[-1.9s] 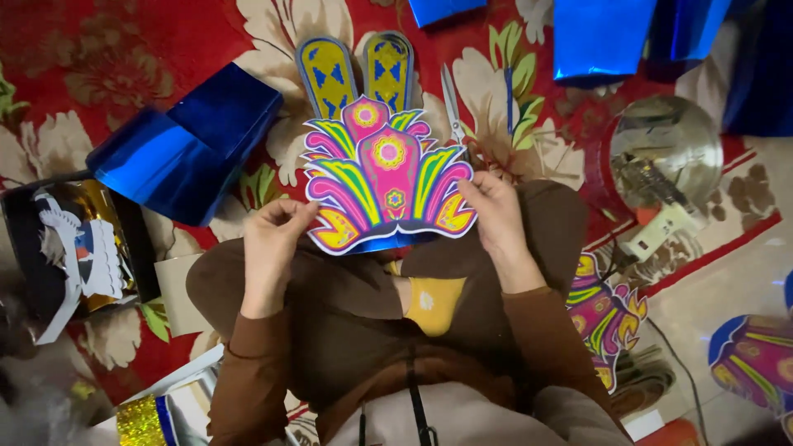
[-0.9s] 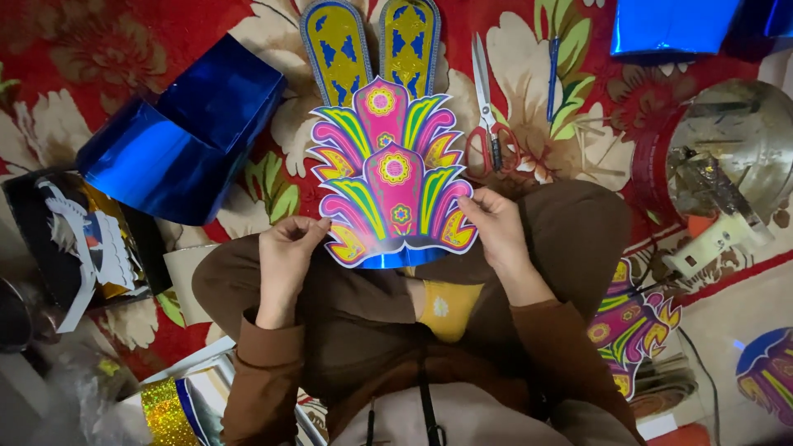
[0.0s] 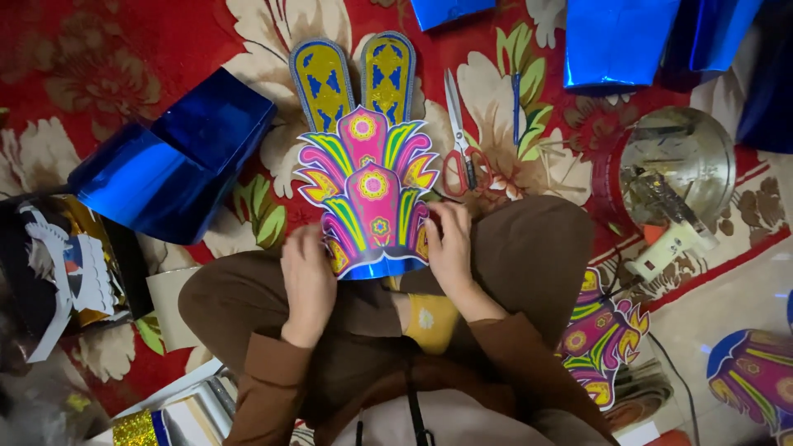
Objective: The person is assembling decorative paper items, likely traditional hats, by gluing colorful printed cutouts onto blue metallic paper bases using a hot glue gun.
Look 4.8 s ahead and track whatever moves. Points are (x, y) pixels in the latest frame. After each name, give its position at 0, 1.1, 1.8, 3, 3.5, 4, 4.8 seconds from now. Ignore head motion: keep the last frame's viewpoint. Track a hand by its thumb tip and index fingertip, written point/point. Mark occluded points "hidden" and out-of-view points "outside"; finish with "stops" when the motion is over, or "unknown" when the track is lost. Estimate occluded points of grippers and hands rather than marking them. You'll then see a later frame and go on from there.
blue paper hat with gold wings: (364, 155) (363, 167) (360, 190) (377, 243) (377, 260) stops
white hot glue gun: (669, 232) (669, 232) (669, 232) (697, 257) (737, 352) (598, 324) (571, 323)
left hand: (325, 252)/(321, 223) (316, 283)/(302, 240) (319, 316)/(303, 285) (426, 212)/(420, 183) (430, 226)/(432, 225) (430, 248)/(429, 253) (433, 255)/(428, 260)
right hand: (428, 221)/(429, 203) (425, 281)/(426, 219) (448, 155)/(440, 113) (653, 276)/(679, 273) (655, 411)/(666, 333) (548, 378)/(553, 334) (526, 369)/(526, 335)

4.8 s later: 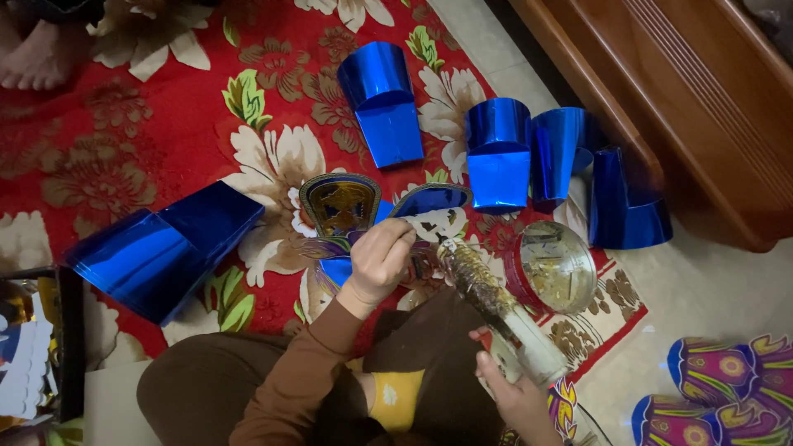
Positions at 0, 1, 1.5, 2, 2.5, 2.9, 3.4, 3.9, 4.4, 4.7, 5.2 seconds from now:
blue paper hat with gold wings: (375, 242) (381, 240) (394, 242) (407, 251) (398, 249) (375, 248) (356, 242) (348, 248) stops
white hot glue gun: (506, 316) (560, 289) (601, 290) (565, 298) (580, 311) (580, 311) (557, 298) (559, 309) (631, 287) (548, 296) (452, 296)
left hand: (413, 231)/(410, 234) (410, 224)/(411, 223) (435, 200)/(443, 147) (428, 189)/(451, 148) (344, 197)/(338, 171) (325, 184)/(331, 176) (306, 199)/(296, 174) (301, 202)/(293, 186) (308, 206)/(296, 194) (312, 216)/(305, 210) (322, 229)/(322, 224)
right hand: (483, 357)/(478, 335) (528, 324)/(543, 278) (582, 300)/(580, 299) (563, 300)/(569, 322) (463, 212)/(470, 183) (454, 191)/(448, 189) (563, 296)/(570, 294) (542, 330)/(539, 305) (591, 311)/(596, 285) (522, 337)/(493, 286) (439, 340)/(438, 294)

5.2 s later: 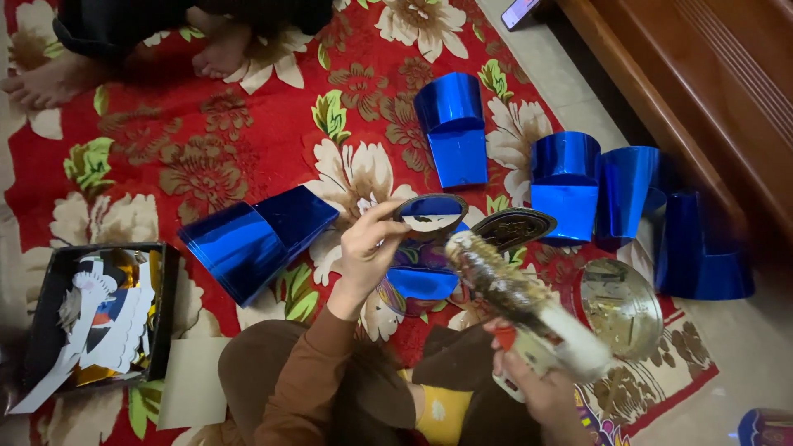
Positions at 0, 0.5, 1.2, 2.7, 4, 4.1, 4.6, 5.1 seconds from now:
white hot glue gun: (530, 310) (492, 306) (526, 310) (638, 351) (640, 344) stops
left hand: (406, 233)/(408, 229) (407, 229)/(406, 230) (409, 227)/(406, 229) (443, 224)/(447, 165) (310, 233)/(314, 236) (319, 251)/(321, 252) (344, 268)/(348, 267) (358, 270)/(357, 265)
right hand: (506, 354)/(509, 309) (476, 349)/(474, 327) (505, 353)/(490, 339) (624, 350)/(615, 343) (617, 341)/(624, 335) (572, 317)/(578, 310) (479, 271)/(507, 232) (493, 229)/(490, 219)

